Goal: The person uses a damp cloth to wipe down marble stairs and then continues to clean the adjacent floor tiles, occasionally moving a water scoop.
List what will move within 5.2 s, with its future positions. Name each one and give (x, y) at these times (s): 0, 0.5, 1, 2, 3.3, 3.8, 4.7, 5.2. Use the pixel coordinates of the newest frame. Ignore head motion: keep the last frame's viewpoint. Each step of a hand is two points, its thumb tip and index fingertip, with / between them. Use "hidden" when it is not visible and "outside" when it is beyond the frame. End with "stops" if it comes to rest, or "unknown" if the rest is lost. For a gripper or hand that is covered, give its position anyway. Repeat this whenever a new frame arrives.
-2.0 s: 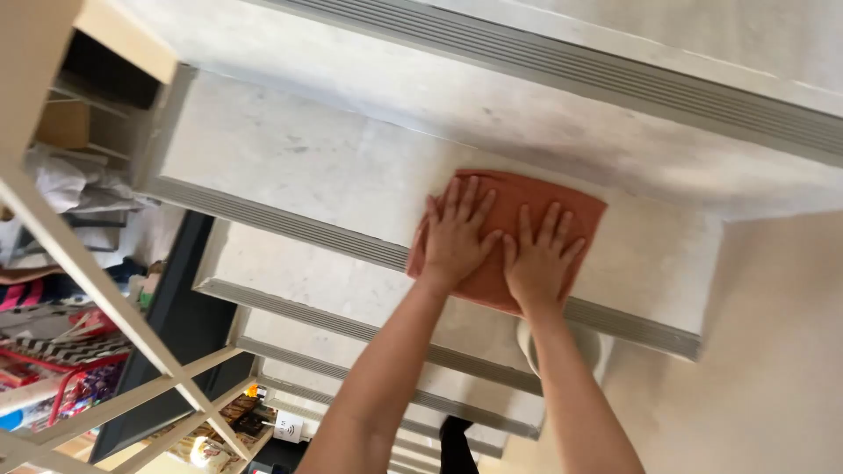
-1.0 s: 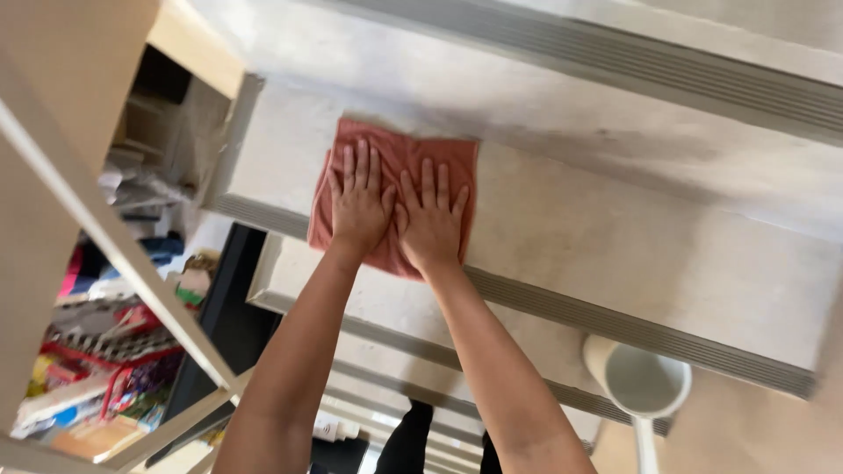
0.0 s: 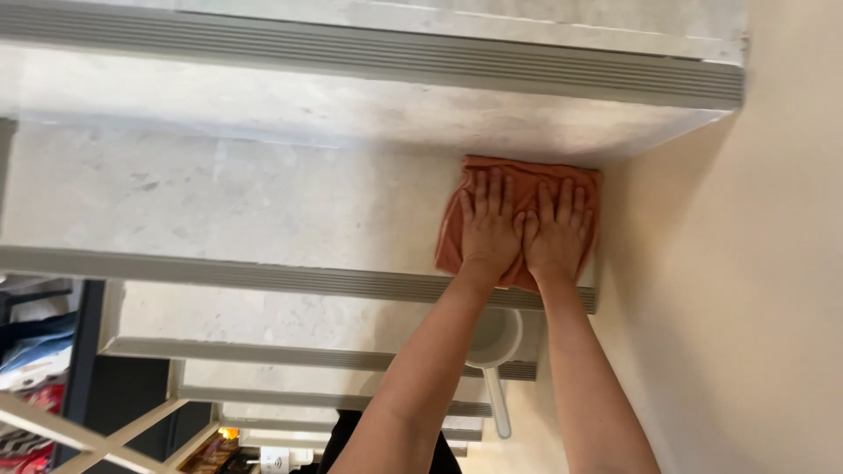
rust-red cleaning cloth: (522, 221) (329, 225) (143, 202) (449, 233) (162, 222) (170, 214) (507, 241) (252, 225)
left hand: (525, 211)/(509, 179) (323, 226)/(310, 187) (138, 195)/(117, 160) (450, 227)/(432, 190) (165, 220)/(144, 181) (174, 214)/(149, 174) (504, 240)/(504, 206) (249, 225)/(221, 184)
right hand: (531, 212)/(542, 184) (329, 230)/(343, 195) (138, 206)/(146, 170) (455, 239)/(466, 206) (154, 209)/(157, 187) (175, 215)/(172, 190) (513, 232)/(534, 209) (249, 220)/(256, 186)

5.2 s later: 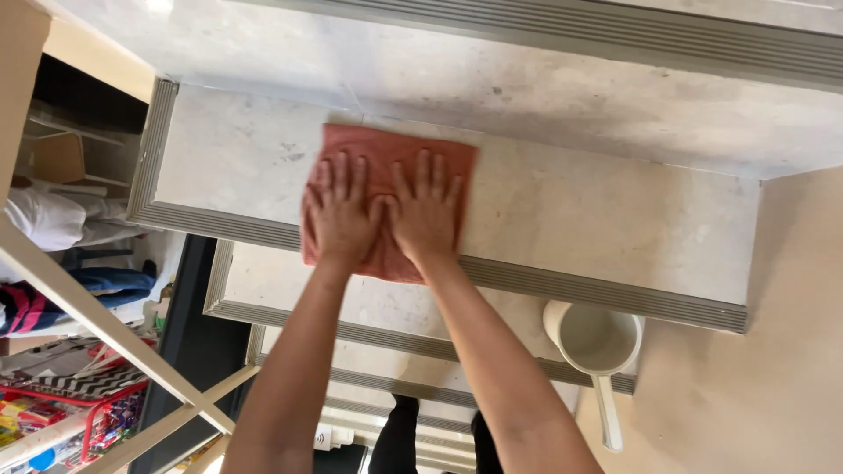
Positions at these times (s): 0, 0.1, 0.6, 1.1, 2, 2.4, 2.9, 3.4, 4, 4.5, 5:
rust-red cleaning cloth: (387, 201) (373, 203) (560, 221) (627, 236) (473, 221) (469, 232) (546, 166) outside outside outside outside
white plastic water scoop: (595, 337) (595, 337) (595, 337) (595, 337) (595, 337) (595, 337) (595, 337) (595, 337) (576, 349) (647, 360) (784, 382)
left hand: (384, 202)/(364, 158) (370, 200)/(346, 161) (568, 216)/(547, 173) (628, 245)/(622, 201) (416, 271)/(440, 248) (408, 264)/(419, 259) (432, 15)/(481, 21) outside outside outside outside
right hand: (386, 197)/(394, 163) (373, 198)/(377, 166) (575, 219)/(581, 187) (636, 234)/(659, 210) (497, 294)/(494, 241) (511, 295)/(496, 268) (788, 161)/(731, 105) (686, 321)/(694, 332) (591, 353)/(584, 377) unknown

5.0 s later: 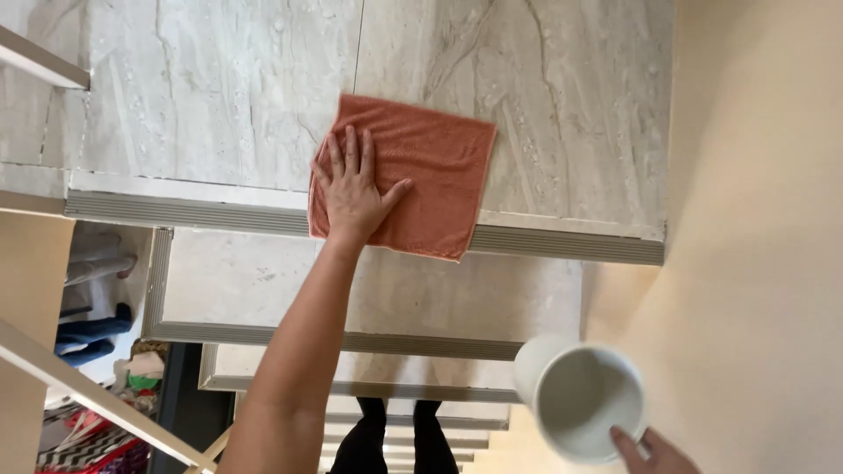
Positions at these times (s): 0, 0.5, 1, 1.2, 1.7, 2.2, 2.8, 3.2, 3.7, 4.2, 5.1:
rust-red cleaning cloth: (403, 176) (403, 174) (400, 178) (392, 157) (384, 110) (372, 172) (171, 130) (174, 135) (416, 167) (444, 102) (437, 167)
white plastic water scoop: (584, 398) (616, 151) (621, 159) (621, 159) (621, 159) (621, 159) (621, 159) (621, 159) (621, 159) (621, 159) (595, 130)
left hand: (411, 181)/(366, 130) (414, 185)/(395, 137) (403, 177)/(394, 143) (394, 156)/(383, 120) (384, 109)/(370, 78) (371, 177)/(357, 142) (160, 124)/(137, 92) (183, 135)/(162, 104) (427, 163)/(415, 125) (452, 103)/(438, 69) (452, 170)/(437, 132)
right hand: (616, 428)/(627, 433) (651, 178)/(658, 214) (411, 177)/(420, 145) (396, 151)/(407, 117) (390, 106)/(391, 71) (378, 174)/(382, 138) (162, 119)/(165, 82) (187, 138)/(172, 107) (434, 169)/(433, 134) (455, 105)/(460, 72) (563, 177)/(578, 159)

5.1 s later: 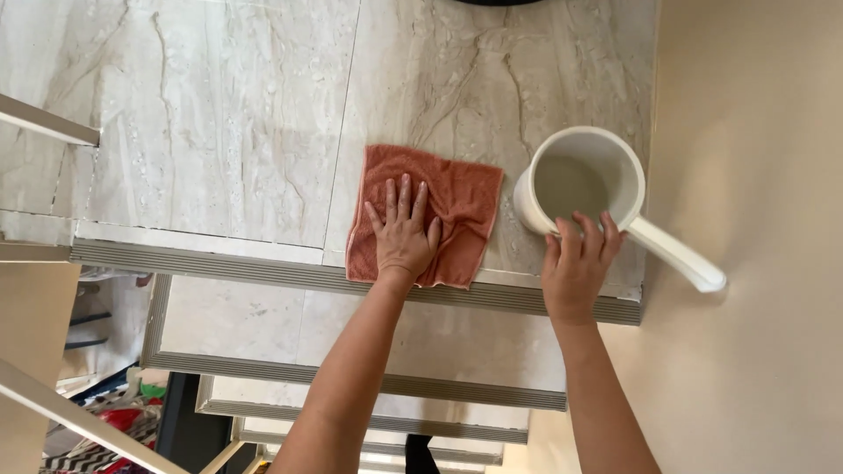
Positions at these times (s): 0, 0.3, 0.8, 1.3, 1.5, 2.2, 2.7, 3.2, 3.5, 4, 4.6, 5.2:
rust-red cleaning cloth: (424, 217) (425, 215) (419, 217) (420, 214) (425, 220) (564, 203) (544, 232) (346, 216) (341, 209) (473, 230) (554, 234) (331, 208)
white plastic water scoop: (584, 184) (568, 126) (557, 90) stops
left hand: (439, 221)/(425, 184) (439, 222)/(425, 183) (439, 223)/(426, 184) (425, 213)/(402, 179) (433, 220)/(409, 184) (576, 212)/(550, 174) (548, 253)/(538, 212) (340, 223)/(325, 193) (335, 218)/(319, 187) (476, 235)/(454, 200) (551, 249)/(540, 212) (325, 228)/(307, 193)
right hand: (546, 235)/(560, 220) (541, 174)/(552, 167) (485, 184)/(486, 164) (415, 208)/(430, 176) (431, 220)/(434, 191) (578, 182)/(583, 156) (554, 227)/(573, 201) (338, 211)/(349, 175) (335, 203)/(339, 166) (480, 229)/(484, 199) (556, 235)/(582, 205) (324, 213)/(338, 175)

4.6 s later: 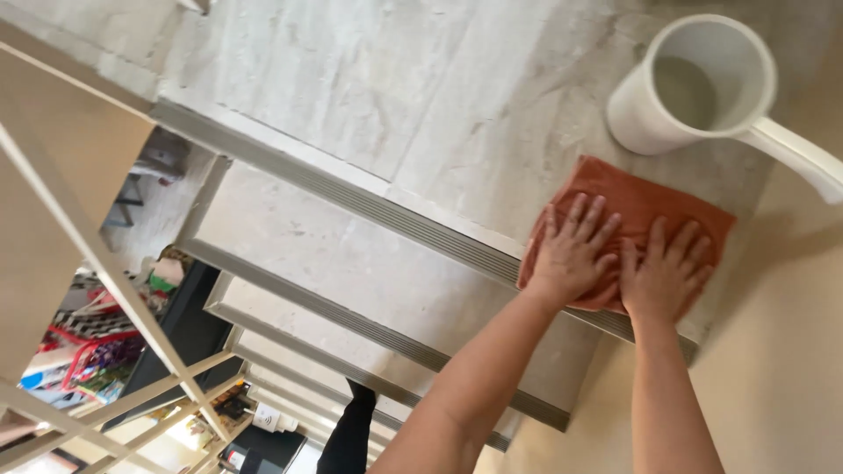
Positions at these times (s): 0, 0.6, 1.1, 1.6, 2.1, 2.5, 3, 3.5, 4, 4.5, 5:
rust-red cleaning cloth: (624, 241) (406, 143) (373, 95) (289, 26) (453, 52) (458, 128) (642, 226) (637, 254) (502, 168) (611, 241) (506, 71)
left hand: (617, 255)/(618, 214) (394, 161)/(387, 121) (304, 108)/(279, 71) (302, 111)/(267, 71) (308, 113)/(275, 74) (311, 114)/(283, 78) (505, 215)/(494, 170) (499, 204)/(486, 165) (492, 200)/(471, 156) (493, 198)/(476, 161) (493, 199)/(466, 158)
right hand: (626, 243)/(663, 221) (397, 147)/(423, 114) (350, 80)/(372, 49) (250, 23)/outside (459, 57)/(456, 18) (449, 146)/(473, 120) (615, 204)/(668, 197) (614, 259)/(643, 230) (473, 188)/(479, 149) (578, 249)/(601, 225) (470, 83)/(485, 44)

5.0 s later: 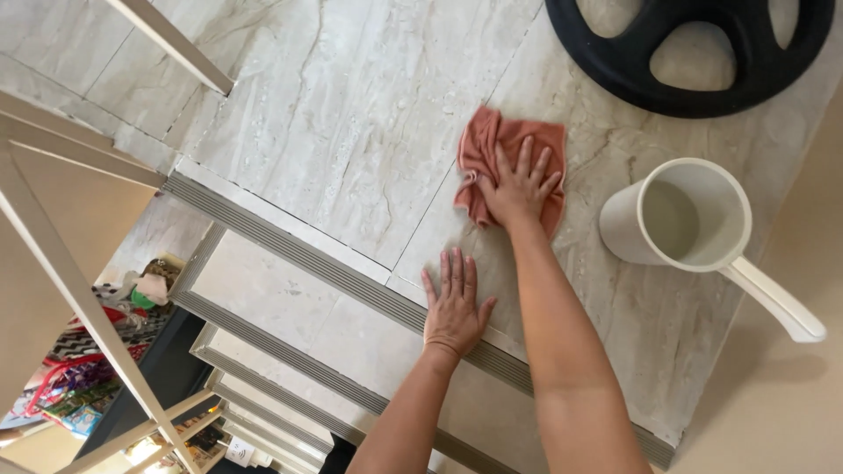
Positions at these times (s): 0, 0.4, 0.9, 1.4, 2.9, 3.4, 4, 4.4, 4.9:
rust-red cleaning cloth: (514, 171) (516, 263) (595, 340) (533, 287) (561, 312) (522, 248) (521, 291) (428, 278) (371, 194)
left hand: (496, 298)/(472, 255) (500, 304)/(475, 257) (499, 300)/(483, 260) (498, 298)/(479, 255) (488, 302)/(483, 259) (500, 302)/(480, 257) (468, 306)/(477, 269) (447, 269)/(454, 253) (420, 204)/(399, 146)
right hand: (479, 179)/(495, 144) (498, 282)/(499, 246) (564, 335)/(585, 317) (506, 302)/(518, 267) (528, 307)/(561, 282) (494, 255)/(514, 222) (478, 296)/(500, 266) (478, 267)/(490, 246) (518, 294)/(553, 279)

